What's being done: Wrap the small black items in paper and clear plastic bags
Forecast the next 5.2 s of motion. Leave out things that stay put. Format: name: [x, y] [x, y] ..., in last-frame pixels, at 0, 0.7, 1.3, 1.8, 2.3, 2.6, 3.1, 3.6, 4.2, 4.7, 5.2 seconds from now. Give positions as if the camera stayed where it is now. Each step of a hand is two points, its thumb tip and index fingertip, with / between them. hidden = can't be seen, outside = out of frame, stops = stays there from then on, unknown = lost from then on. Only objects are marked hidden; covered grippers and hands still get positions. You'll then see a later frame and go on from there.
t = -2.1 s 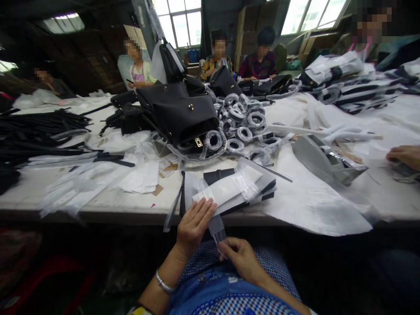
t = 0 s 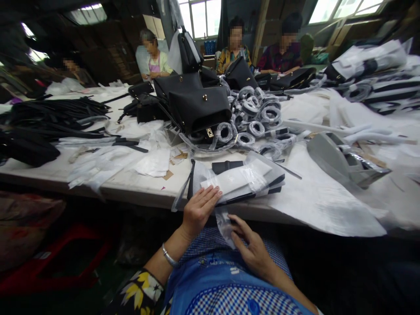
black handbag wrapped in white paper: [236, 181] [238, 180] [229, 177] [229, 175] [229, 176] [228, 174] [230, 177] stops
left hand: [213, 203]/[223, 193] [213, 202]/[222, 193] [211, 199]/[216, 192] [208, 198]/[213, 196] [207, 198]/[215, 192] [212, 201]/[220, 194] [210, 199]/[219, 192] stops
right hand: [232, 233]/[227, 217] [232, 232]/[220, 230] [222, 192]/[216, 199] [220, 185]/[211, 181] [214, 182]/[205, 166] [212, 180]/[205, 165] [213, 179]/[203, 162] [347, 145]/[341, 145] [360, 143]/[362, 153] [394, 178]/[391, 186] [399, 188]/[383, 184]

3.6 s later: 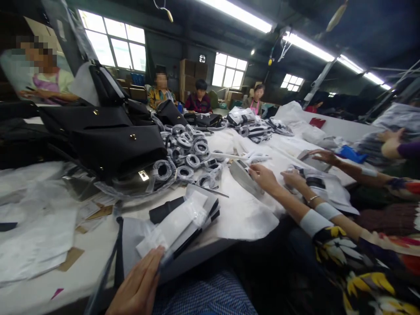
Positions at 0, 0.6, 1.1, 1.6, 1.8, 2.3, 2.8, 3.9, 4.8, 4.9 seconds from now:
black handbag wrapped in white paper: [171, 229] [173, 230] [172, 229] [172, 229] [171, 229] [160, 235] [161, 237] [166, 233] [173, 230] [168, 234]
right hand: [248, 171]/[245, 171] [253, 167]/[255, 174] [271, 186]/[271, 191] [274, 194]/[269, 193] [247, 206]/[241, 208] [158, 241]/[165, 237] [154, 239]/[157, 238] [149, 243]/[137, 217] [146, 210]/[146, 209] [163, 200]/[162, 197]

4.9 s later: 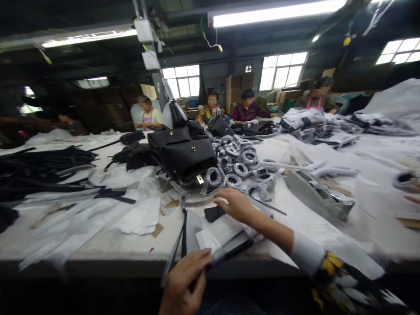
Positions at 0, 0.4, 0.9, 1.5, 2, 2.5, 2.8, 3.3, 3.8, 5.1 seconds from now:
black handbag wrapped in white paper: [220, 232] [222, 233] [199, 262] [200, 228] [210, 228] [202, 236] [198, 257] [213, 263] [209, 244] [212, 228]
coiled strap in clear plastic: [258, 192] [258, 192] [258, 192] [258, 192] [255, 194] [230, 196] [188, 191] [184, 198] [192, 197] [194, 184]
left hand: [199, 265]/[209, 254] [185, 215]/[187, 212] [151, 259]/[146, 245] [145, 217]/[159, 200] [173, 183]/[177, 183] [174, 176]/[177, 182] [184, 181]/[186, 176] [191, 189]/[181, 180] stops
right hand: [215, 202]/[213, 199] [247, 208]/[248, 196] [232, 214]/[230, 194] [234, 206]/[230, 182] [261, 204]/[258, 203] [239, 194]/[235, 202] [191, 195]/[188, 195] [182, 179]/[185, 187] [199, 188]/[199, 189] [250, 184]/[253, 183]

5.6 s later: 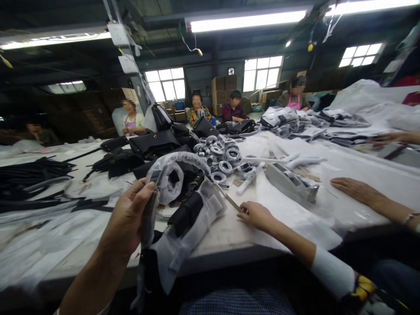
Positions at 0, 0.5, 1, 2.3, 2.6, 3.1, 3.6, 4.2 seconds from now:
black handbag wrapped in white paper: [184, 227] [180, 233] [180, 238] [177, 241] [175, 246] [170, 255] [170, 257] [176, 259]
coiled strap in clear plastic: [169, 182] [170, 185] [167, 188] [178, 187] [163, 191] [167, 193] [170, 184] [169, 185]
long cardboard strip: [233, 204] [216, 196] [226, 194] [180, 198] [171, 198] [182, 196] [173, 200] [162, 197]
left hand: [161, 184]/[157, 185] [162, 185]/[164, 185] [161, 187]/[162, 185] [177, 193]/[177, 189] [174, 192]/[162, 171] [169, 195]/[161, 169] [177, 203]/[173, 182] [162, 202]/[168, 192]
right hand: [239, 216]/[240, 213] [222, 204]/[219, 207] [226, 193]/[225, 194] [182, 184]/[179, 197] [174, 188]/[175, 194] [198, 182]/[182, 191] [179, 198]/[174, 187] [174, 196]/[171, 198]

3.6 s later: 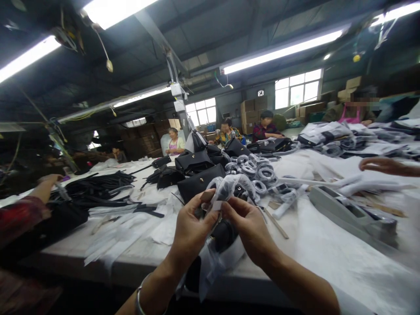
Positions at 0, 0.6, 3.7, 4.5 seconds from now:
black handbag wrapped in white paper: [217, 249] [222, 249] [232, 238] [218, 245]
coiled strap in clear plastic: [215, 192] [215, 193] [209, 210] [218, 198]
left hand: [221, 208]/[217, 192] [212, 204]/[214, 199] [221, 209]/[212, 202] [222, 216]/[219, 208]
right hand: [223, 203]/[217, 196] [219, 202]/[216, 204] [339, 222]/[330, 223] [221, 211]/[227, 225]

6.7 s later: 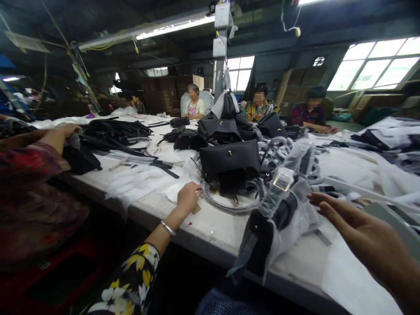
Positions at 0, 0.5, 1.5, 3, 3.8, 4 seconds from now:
black handbag wrapped in white paper: [282, 219] [282, 219] [316, 251] [302, 244] stops
small brown cardboard piece: [196, 208] [196, 208] [191, 218] [227, 149] [236, 184] [232, 187]
left hand: [202, 191]/[202, 191] [205, 186]/[202, 182] [200, 211]/[197, 209] [224, 141]/[214, 142] [236, 177]/[225, 173] [236, 179]/[227, 173]
right hand: [318, 211]/[313, 199] [281, 242]/[274, 217] [307, 273]/[285, 262] [239, 179]/[229, 175] [277, 189]/[272, 194] [283, 186]/[279, 190]

